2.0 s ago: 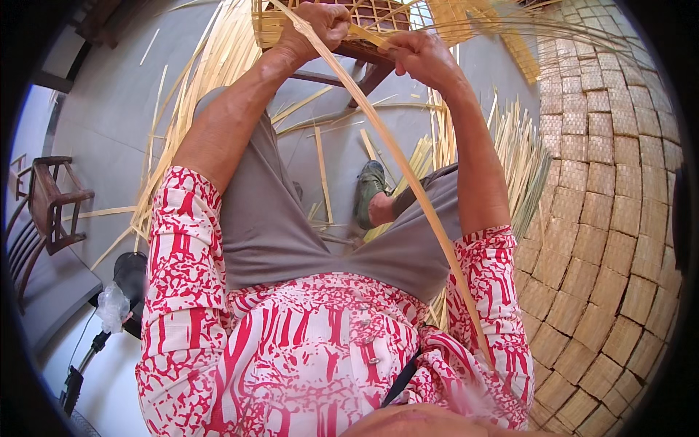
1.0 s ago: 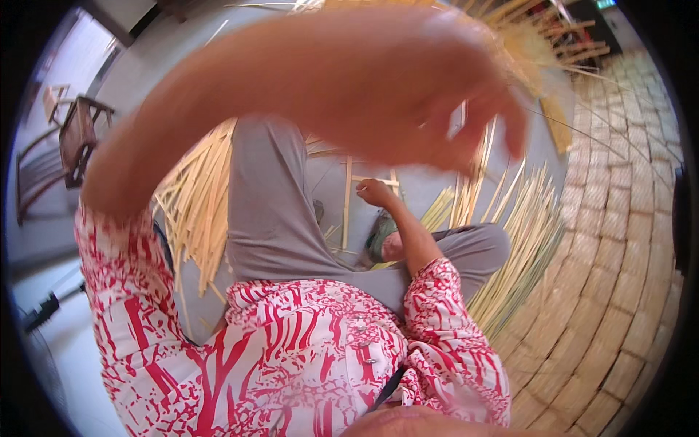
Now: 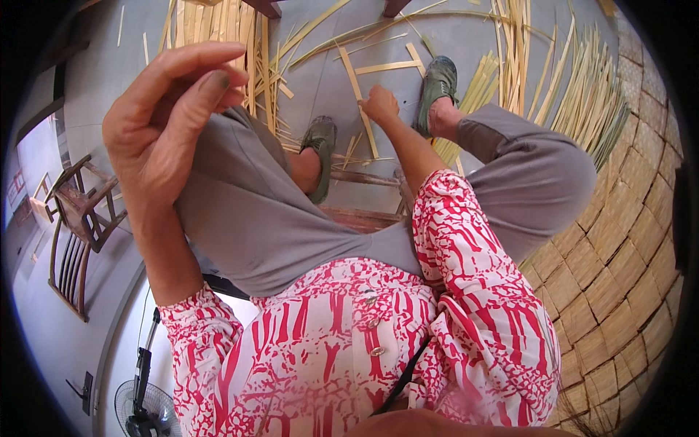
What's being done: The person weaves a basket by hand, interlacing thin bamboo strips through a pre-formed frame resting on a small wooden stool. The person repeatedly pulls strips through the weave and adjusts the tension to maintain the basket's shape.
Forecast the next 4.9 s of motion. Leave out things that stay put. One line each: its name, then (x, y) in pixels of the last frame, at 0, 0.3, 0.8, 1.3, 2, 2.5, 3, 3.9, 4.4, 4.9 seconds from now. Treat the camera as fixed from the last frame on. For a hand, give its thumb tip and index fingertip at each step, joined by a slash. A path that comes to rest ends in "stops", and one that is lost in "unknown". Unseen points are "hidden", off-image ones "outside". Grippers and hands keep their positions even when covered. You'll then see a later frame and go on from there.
short flat bamboo strip: (358, 101) (359, 98) (339, 94) (349, 85) (378, 86) (507, 52) outside hidden hidden hidden
left hand: (218, 76)/(231, 46) (211, 138)/(209, 91) (226, 70)/(235, 44) (269, 40)/(276, 22) outside outside outside outside outside outside
right hand: (361, 103)/(372, 98) (357, 110)/(369, 104) (349, 103)/(344, 93) (405, 68)/(406, 67) (386, 65)/(388, 67) (452, 18)/(435, 19) outside outside outside outside

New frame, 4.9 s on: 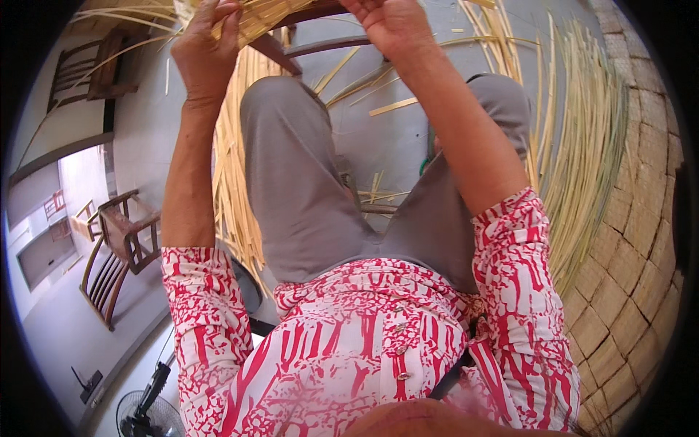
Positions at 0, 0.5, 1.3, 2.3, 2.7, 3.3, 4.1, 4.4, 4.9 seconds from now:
woven bamboo basket: (268, 13) outside outside (254, 22) (250, 34) (244, 30) outside (294, 1) (276, 0)
short flat bamboo strip: hidden outside (400, 99) (449, 10) (454, 4) outside outside outside outside
left hand: (237, 12)/outside (238, 7)/(236, 1) (249, 6)/outside (236, 9)/outside (230, 8)/outside (220, 22)/(214, 8) (246, 18)/(243, 13) (243, 20)/(240, 14) (239, 18)/(234, 12)
right hand: outside outside (389, 88)/(378, 91) outside outside outside outside outside outside

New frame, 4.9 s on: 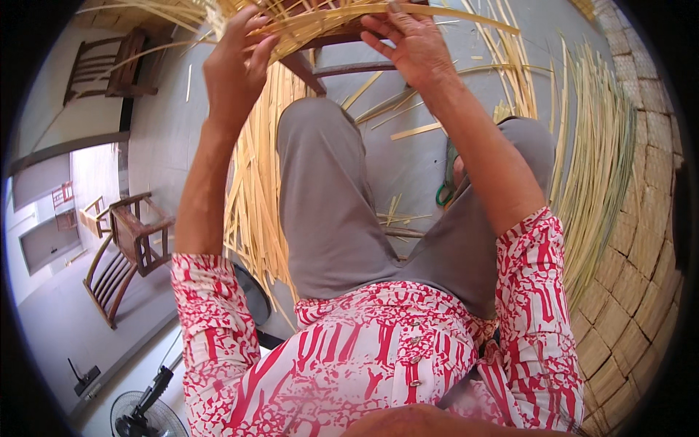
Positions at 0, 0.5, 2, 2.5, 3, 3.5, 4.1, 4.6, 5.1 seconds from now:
woven bamboo basket: (311, 15) outside outside outside outside outside outside outside outside
short flat bamboo strip: (393, 9) (390, 12) outside outside outside outside outside outside outside
left hand: (275, 30)/(269, 23) (328, 13)/(329, 6) outside outside outside outside (327, 81)/(326, 76) (363, 50)/(363, 45) outside
right hand: (393, 7)/(388, 6) (393, 15)/(389, 7) outside (369, 11)/outside outside outside outside outside outside

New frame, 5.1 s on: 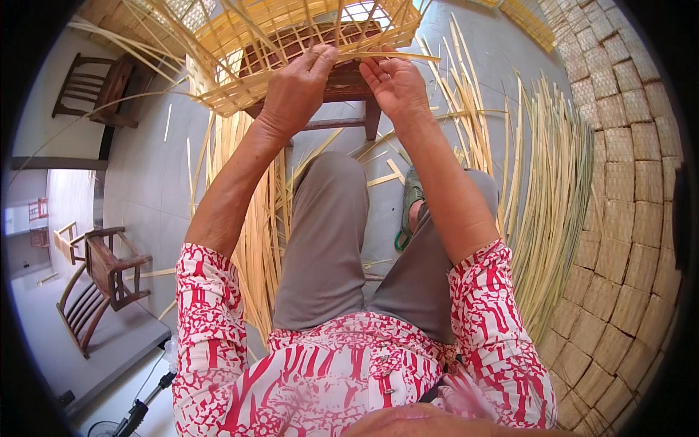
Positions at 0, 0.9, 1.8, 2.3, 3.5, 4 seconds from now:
woven bamboo basket: (306, 38) (297, 29) (297, 27) (306, 50) (294, 73) (288, 58)
short flat bamboo strip: (349, 56) hidden (353, 39) hidden hidden hidden
left hand: (322, 69)/(335, 52) (323, 54)/(322, 46) (319, 51)/(319, 45) (307, 66)/(308, 63) (356, 84)/(349, 80) (352, 85)/(352, 82)
right hand: (379, 60)/(383, 48) (330, 46)/(327, 40) (360, 48)/(355, 47) (400, 61)/(399, 59) (363, 102)/(356, 86) (389, 89)/(379, 82)

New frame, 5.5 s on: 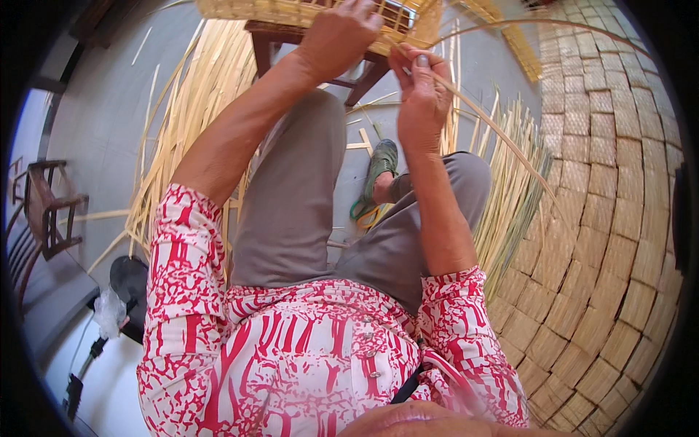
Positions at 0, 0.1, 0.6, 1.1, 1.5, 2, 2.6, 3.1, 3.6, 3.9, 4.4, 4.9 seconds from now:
woven bamboo basket: (328, 13) (369, 12) outside outside stops
bunch of long bamboo strips: hidden hidden hidden hidden (205, 159) (202, 158) (189, 121) (103, 200) (216, 161) (314, 175) (317, 196) (268, 215)
left hand: (369, 31)/(373, 24) (373, 37)/(384, 26) (399, 45)/(404, 29) (326, 64)/(333, 49) (199, 163)/(197, 153) (201, 161)/(200, 160) (191, 141)/(201, 147) (37, 158)/(44, 114) (131, 153)/(149, 113) (390, 264)/(406, 249) (258, 152)/(258, 145) (292, 186)/(281, 180)
right hand: (426, 58)/(415, 55) (424, 52)/(414, 49) (448, 0)/(441, 5) (473, 29)/(479, 21) (452, 78)/(445, 73) (409, 102)/(404, 103) (397, 105)/(391, 106) (332, 149)/(317, 128) (266, 172)/(257, 140) (466, 202)/(467, 186) (453, 225)/(452, 205) (365, 205)/(377, 207)

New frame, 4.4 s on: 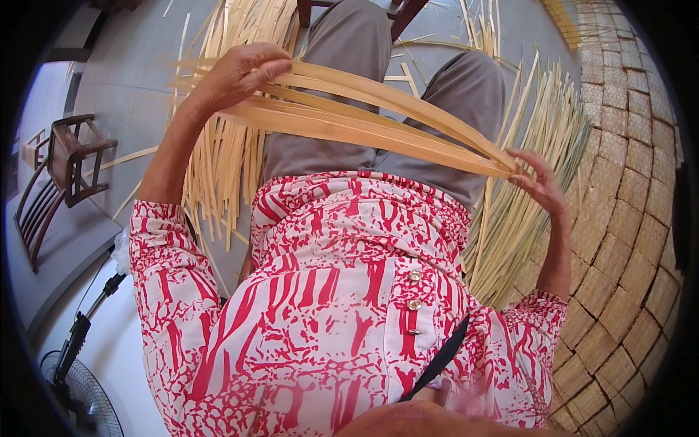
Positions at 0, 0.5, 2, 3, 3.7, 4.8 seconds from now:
bunch of long bamboo strips: (355, 115) (289, 127) (328, 175) stops
left hand: (286, 63)/(287, 61) (323, 94)/(311, 89) outside outside outside outside
right hand: (512, 177)/(511, 155) (415, 125)/(428, 133) outside outside outside outside

